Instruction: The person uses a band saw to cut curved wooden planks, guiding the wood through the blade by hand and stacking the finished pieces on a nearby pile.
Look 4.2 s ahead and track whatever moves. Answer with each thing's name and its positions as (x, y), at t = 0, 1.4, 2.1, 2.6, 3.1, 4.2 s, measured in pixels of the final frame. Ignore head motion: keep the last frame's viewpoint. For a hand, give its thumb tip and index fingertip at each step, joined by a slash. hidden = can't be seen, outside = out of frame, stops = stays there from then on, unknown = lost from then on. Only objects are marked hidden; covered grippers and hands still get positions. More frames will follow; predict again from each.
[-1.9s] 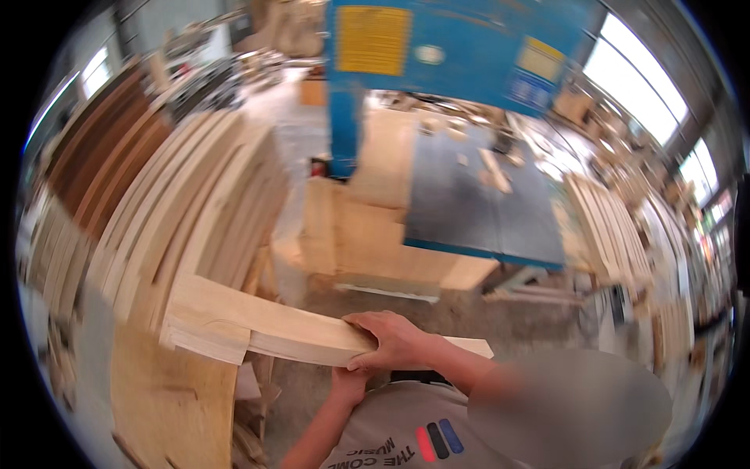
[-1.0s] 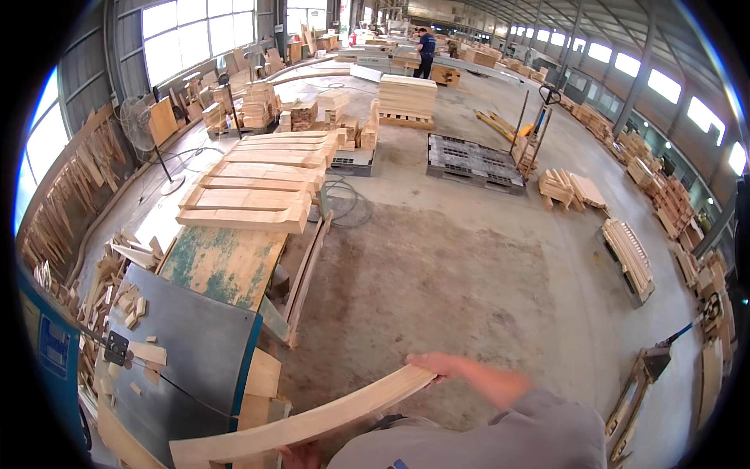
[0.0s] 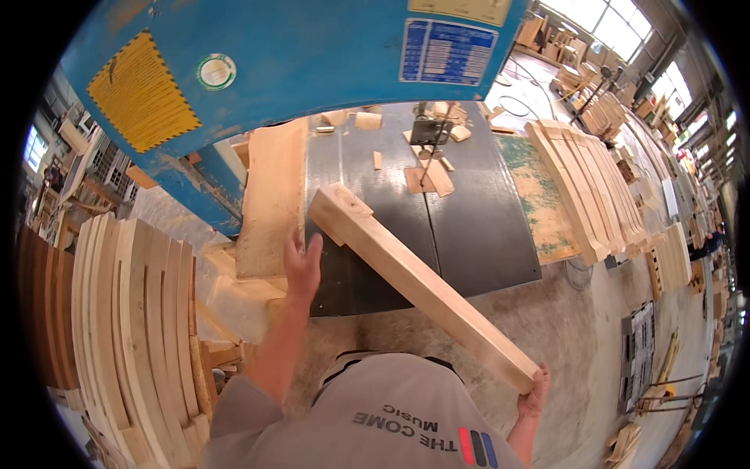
curved light wooden plank: (427, 290) (474, 278) (477, 269) (479, 267) (475, 266) (443, 272)
left hand: (317, 237)/(307, 228) (391, 185)/(392, 185) (397, 176)/(397, 177) (399, 173)/(399, 174) (398, 166)/(399, 168) (407, 152)/(408, 156)
right hand: (543, 370)/(538, 363) (561, 359)/(555, 365) (562, 352)/(553, 358) (564, 347)/(556, 355) (558, 353)/(549, 362) (497, 405)/(485, 412)

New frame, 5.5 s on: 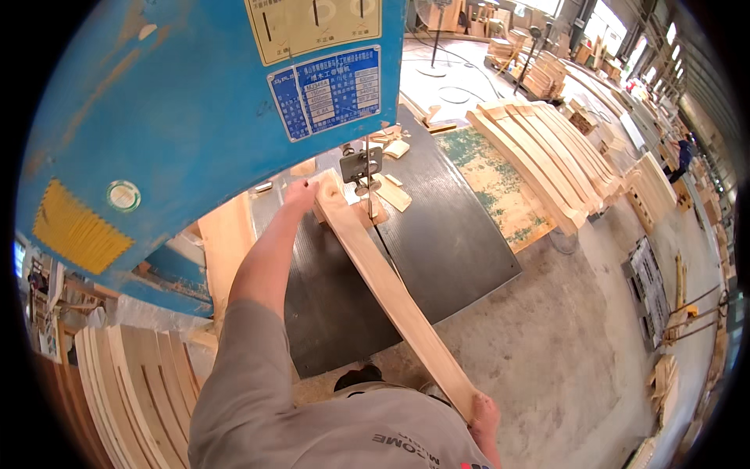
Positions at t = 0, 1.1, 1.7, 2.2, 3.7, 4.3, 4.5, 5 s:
curved light wooden plank: (393, 295) (478, 293) (386, 292) (408, 302) (384, 340) (369, 332) (365, 326) (361, 326)
left hand: (314, 183)/(310, 186) (478, 370)/(472, 364) (297, 404)/(319, 400) (311, 424)/(325, 413) outside outside/(336, 466) outside/(332, 462) (320, 468)/(325, 460)
right hand: (479, 392)/(472, 396) (496, 395)/(495, 376) (441, 362)/(436, 352) (471, 195)/(478, 191) (391, 216)/(391, 214) (387, 205)/(393, 207) stops

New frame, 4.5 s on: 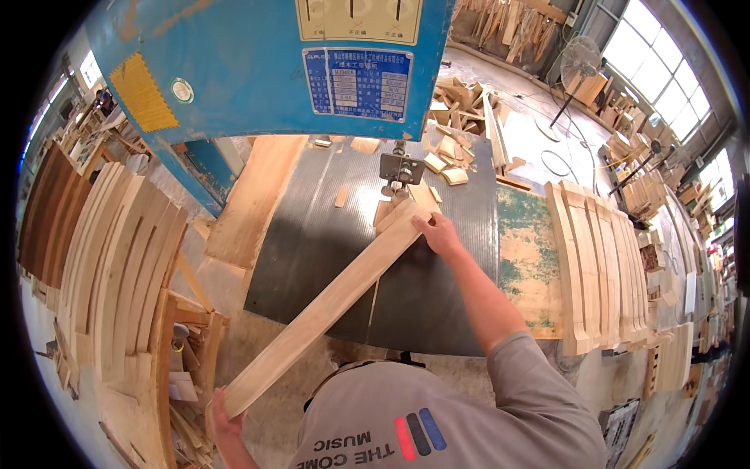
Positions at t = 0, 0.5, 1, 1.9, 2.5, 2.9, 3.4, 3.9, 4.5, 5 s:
curved light wooden plank: (327, 307) (324, 304) (325, 302) (352, 310) (373, 319) (380, 304) (381, 322) (382, 320) (386, 341) (358, 291)
left hand: (214, 390)/(225, 388) (210, 384)/(220, 383) (210, 382)/(220, 381) (258, 422)/(269, 418) (342, 444)/(318, 439) (339, 427)/(320, 421) (251, 398)/(257, 393) (252, 293)/(254, 297) (311, 235)/(314, 235) (315, 308)/(308, 296)
right hand: (415, 220)/(423, 223) (414, 217)/(422, 221) (415, 215)/(420, 218) (417, 200)/(417, 202) (415, 186)/(413, 188) (424, 177)/(426, 181) (475, 225)/(482, 233) (535, 302)/(526, 303) (500, 447)/(483, 443) (426, 409)/(418, 395)

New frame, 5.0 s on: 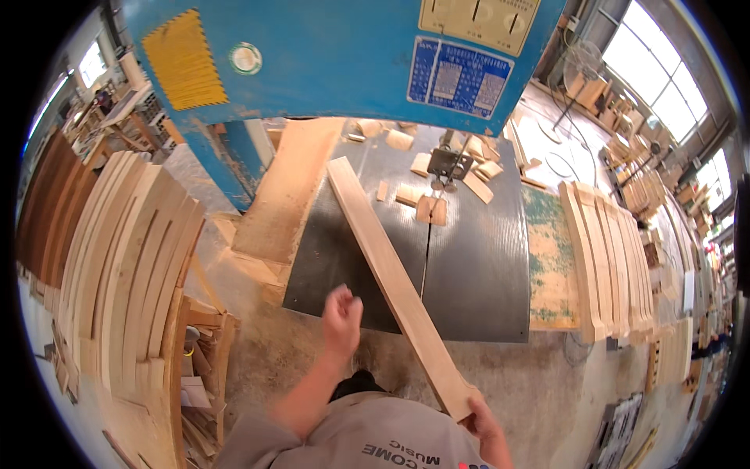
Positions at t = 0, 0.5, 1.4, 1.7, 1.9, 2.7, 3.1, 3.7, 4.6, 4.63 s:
curved light wooden plank: (395, 285) (371, 281) (302, 360) (310, 348) (316, 332) (332, 306) (332, 306) (337, 304) (357, 321) (358, 321)
left hand: (357, 303)/(348, 291) (384, 385)/(393, 376) outside (256, 459)/(257, 443) (243, 434)/(249, 421) (234, 408)/(240, 393) (233, 403)/(239, 389) (240, 406)/(247, 396) (304, 442)/(308, 427) (304, 443)/(308, 428)
right hand: (471, 396)/(457, 385) (404, 391)/(404, 392) (348, 335)/(366, 336) (342, 301)/(356, 297) (351, 283)/(367, 284) (378, 254)/(395, 256) (380, 252)/(396, 253) (382, 250)/(397, 250) stops

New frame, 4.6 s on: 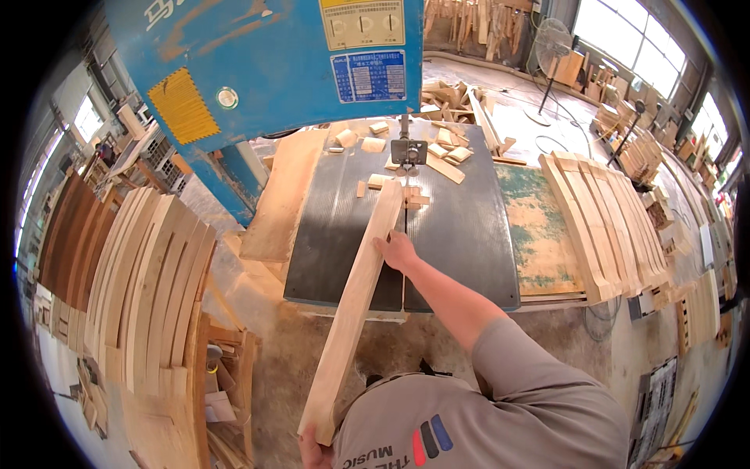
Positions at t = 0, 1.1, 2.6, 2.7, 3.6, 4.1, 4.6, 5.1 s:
curved light wooden plank: (353, 304) (353, 223) (441, 302) (442, 301) (438, 296) (434, 297) (425, 294) (411, 289)
left hand: (309, 424)/(315, 412) (337, 315)/(351, 315) (381, 198)/(383, 199) (383, 197)/(386, 197) (389, 192)/(391, 192) (390, 190)/(393, 191) (392, 185)/(394, 187) (396, 182)/(398, 184)
right hand: (374, 240)/(387, 243) (353, 325)/(353, 321) (519, 414)/(506, 412) (517, 413)/(504, 411) (511, 415)/(496, 412) (503, 419)/(489, 417) (479, 424)/(467, 420) (446, 435)/(432, 426)

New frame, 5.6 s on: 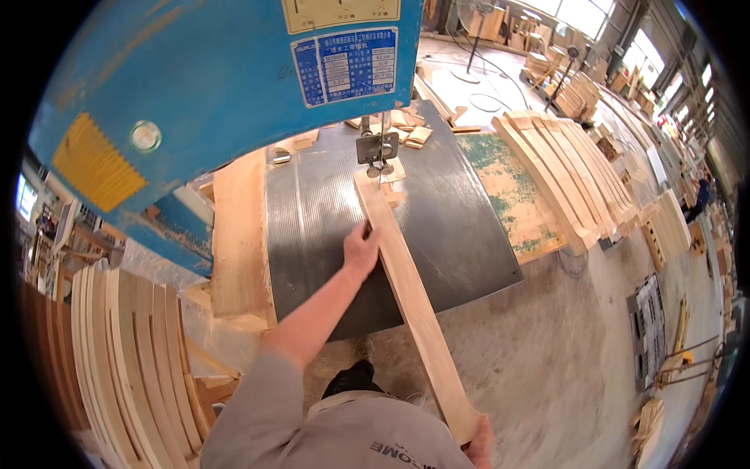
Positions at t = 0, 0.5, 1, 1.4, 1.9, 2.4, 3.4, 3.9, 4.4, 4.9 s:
curved light wooden plank: (414, 300) (408, 314) (384, 311) (391, 303) (391, 291) (384, 270) (377, 237) (378, 235) (376, 228) (373, 222)
left hand: (379, 228)/(375, 222) (428, 325)/(388, 304) (402, 325)/(364, 294) (410, 316)/(372, 288) (412, 308)/(373, 281) (403, 291)/(366, 263) (396, 254)/(355, 231) (407, 312)/(368, 285) (407, 309)/(373, 278) (401, 291)/(369, 262)
right hand: (489, 416)/(469, 411) (450, 434)/(454, 397) (413, 440)/(413, 397) (425, 430)/(425, 391) (433, 421)/(431, 383) (422, 408)/(421, 368) (413, 371)/(412, 334) (410, 376)/(413, 335) (408, 373)/(413, 330) (405, 356)/(407, 314)

